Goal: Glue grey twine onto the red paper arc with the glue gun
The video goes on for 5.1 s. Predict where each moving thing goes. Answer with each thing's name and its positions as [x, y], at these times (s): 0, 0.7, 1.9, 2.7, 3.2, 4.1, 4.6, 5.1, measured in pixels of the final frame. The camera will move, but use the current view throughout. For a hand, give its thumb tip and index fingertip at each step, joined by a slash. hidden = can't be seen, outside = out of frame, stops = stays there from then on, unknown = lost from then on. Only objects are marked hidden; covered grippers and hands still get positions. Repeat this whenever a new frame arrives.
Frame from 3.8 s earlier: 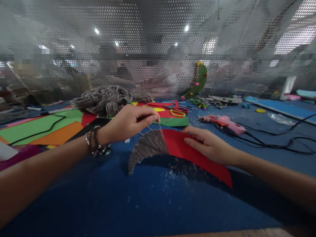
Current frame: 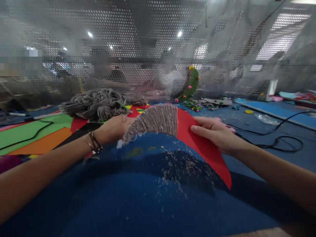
red paper arc partly wrapped in grey twine: [182, 125] [167, 152] [168, 155] [168, 151] [176, 149] [165, 164] stops
strand of grey twine: [134, 137] [129, 142] [128, 134] [125, 136] [159, 131] [157, 155] [156, 153] [155, 153]
left hand: [136, 126]/[135, 129] [139, 132]/[137, 132] [162, 157]/[144, 162] [159, 152]/[154, 155] [154, 129]/[152, 135] [156, 150]/[143, 157] [154, 147]/[145, 151] [150, 146]/[144, 149]
right hand: [187, 128]/[181, 134] [180, 152]/[179, 153] [187, 155]/[181, 157] [180, 151]/[181, 156] [183, 136]/[187, 149] [170, 163]/[161, 160] [169, 166]/[160, 161] [170, 167]/[159, 162]

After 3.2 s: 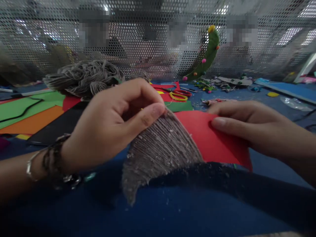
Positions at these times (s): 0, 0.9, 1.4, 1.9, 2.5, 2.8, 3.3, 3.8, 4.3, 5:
red paper arc partly wrapped in grey twine: [193, 137] [172, 152] [171, 152] [171, 152] [172, 152] [175, 152] [175, 152] [173, 156] [188, 152] [191, 152]
strand of grey twine: [169, 111] [162, 140] [160, 138] [159, 138] [159, 137] [158, 137] [157, 137] [126, 122] stops
left hand: [163, 106]/[158, 115] [160, 135]/[145, 142] [158, 131]/[148, 135] [153, 130]/[146, 133] [153, 131]/[146, 132] [153, 130]/[146, 132] [155, 129]/[150, 127] [165, 171]/[170, 153] [166, 178]/[165, 138] [177, 148]/[194, 102]
right hand: [203, 120]/[206, 136] [178, 151]/[167, 147] [176, 154]/[166, 147] [177, 155]/[164, 148] [175, 155]/[159, 146] [179, 146]/[158, 145] [177, 151]/[159, 146] [177, 153]/[166, 153] [186, 154]/[171, 131] [215, 157]/[197, 146]

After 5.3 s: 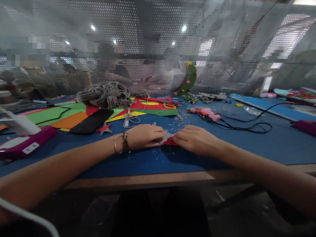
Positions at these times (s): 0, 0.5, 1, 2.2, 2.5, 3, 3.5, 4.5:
red paper arc partly wrapped in grey twine: [169, 140] [176, 141] [174, 140] stops
pink hot glue gun: [206, 113] [204, 111] [211, 100] [184, 121] [184, 121] [185, 120] [184, 119] [187, 117]
left hand: [161, 142]/[157, 142] [160, 143]/[155, 144] [156, 142]/[159, 145] [152, 140]/[159, 145] stops
right hand: [175, 144]/[174, 143] [202, 115]/[209, 115] [216, 106]/[214, 104] [184, 129]/[186, 120] [185, 129]/[187, 120] [188, 127]/[188, 120] [187, 126]/[188, 119] [190, 125]/[192, 117]

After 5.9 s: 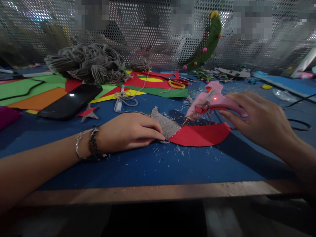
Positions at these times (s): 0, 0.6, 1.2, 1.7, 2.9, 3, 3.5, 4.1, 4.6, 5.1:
red paper arc partly wrapped in grey twine: [184, 136] [184, 134] [184, 135] [181, 144] [182, 137] [182, 137] [182, 137] [181, 134] [182, 132] [181, 130]
pink hot glue gun: [213, 99] [218, 95] [217, 90] [222, 94] stops
strand of grey twine: [127, 102] [127, 102] [127, 102] [158, 126] [147, 120] [148, 121] [150, 116] [165, 113] [168, 112] [169, 113]
left hand: [155, 137]/[163, 141] [155, 137]/[163, 141] [159, 136]/[157, 141] [155, 128]/[158, 131] [156, 178]/[166, 143] [155, 183]/[166, 143] [155, 185]/[165, 146] [161, 171]/[166, 145] [161, 155]/[166, 142] [154, 147]/[167, 142]
right hand: [221, 110]/[221, 101] [225, 107]/[225, 96] [215, 89]/[224, 91] [167, 135]/[162, 144] [156, 125]/[163, 131] [156, 125]/[163, 130] [163, 124]/[170, 129] [178, 124]/[186, 128] [182, 121]/[191, 125] [182, 122]/[192, 125]

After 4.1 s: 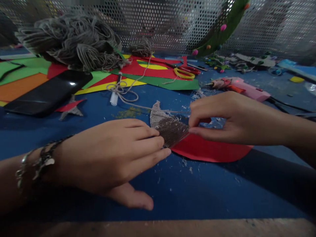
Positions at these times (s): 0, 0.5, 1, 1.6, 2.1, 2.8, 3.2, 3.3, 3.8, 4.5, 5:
red paper arc partly wrapped in grey twine: [191, 145] [192, 142] [191, 140] [191, 140] [193, 141] [192, 138] [191, 137] [192, 136] [190, 137] [195, 141] [192, 140]
strand of grey twine: [169, 111] [173, 110] [173, 110] [172, 110] [172, 110] [171, 109] [170, 109] [170, 109] [171, 108] [172, 106] [175, 98]
left hand: [160, 203]/[168, 156] [161, 180]/[169, 154] [151, 164]/[170, 153] [152, 166]/[169, 154] [160, 182]/[174, 143] [162, 207]/[168, 157] [172, 208]/[167, 154] [174, 199]/[166, 155] [159, 152]/[164, 147] [153, 162]/[172, 145] [150, 159]/[164, 144]
right hand: [187, 131]/[197, 136] [192, 124]/[204, 130] [191, 125]/[204, 129] [190, 124]/[203, 128] [189, 124]/[202, 127] [188, 123]/[201, 126] [189, 123]/[201, 126] [189, 122]/[201, 126] [193, 124]/[200, 128] [194, 120]/[199, 126] [197, 117]/[200, 124]

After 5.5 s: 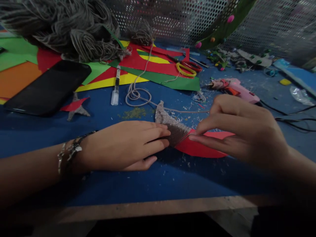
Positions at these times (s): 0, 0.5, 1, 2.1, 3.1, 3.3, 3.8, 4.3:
red paper arc partly wrapped in grey twine: [187, 143] [183, 146] [181, 146] [189, 142] [188, 139] [187, 138] [189, 139] [190, 140]
strand of grey twine: [178, 111] [174, 122] [163, 120] [174, 118] [177, 115] [177, 115] [176, 114] [172, 113]
left hand: [157, 153]/[167, 146] [153, 156]/[167, 146] [154, 174]/[171, 150] [166, 180]/[170, 153] [176, 167]/[175, 149] [175, 164]/[175, 149] [169, 166]/[173, 150] [169, 171]/[174, 144]
right hand: [193, 131]/[196, 138] [180, 140]/[189, 145] [168, 136]/[179, 143] [190, 129]/[204, 135] [189, 126]/[200, 132] stops

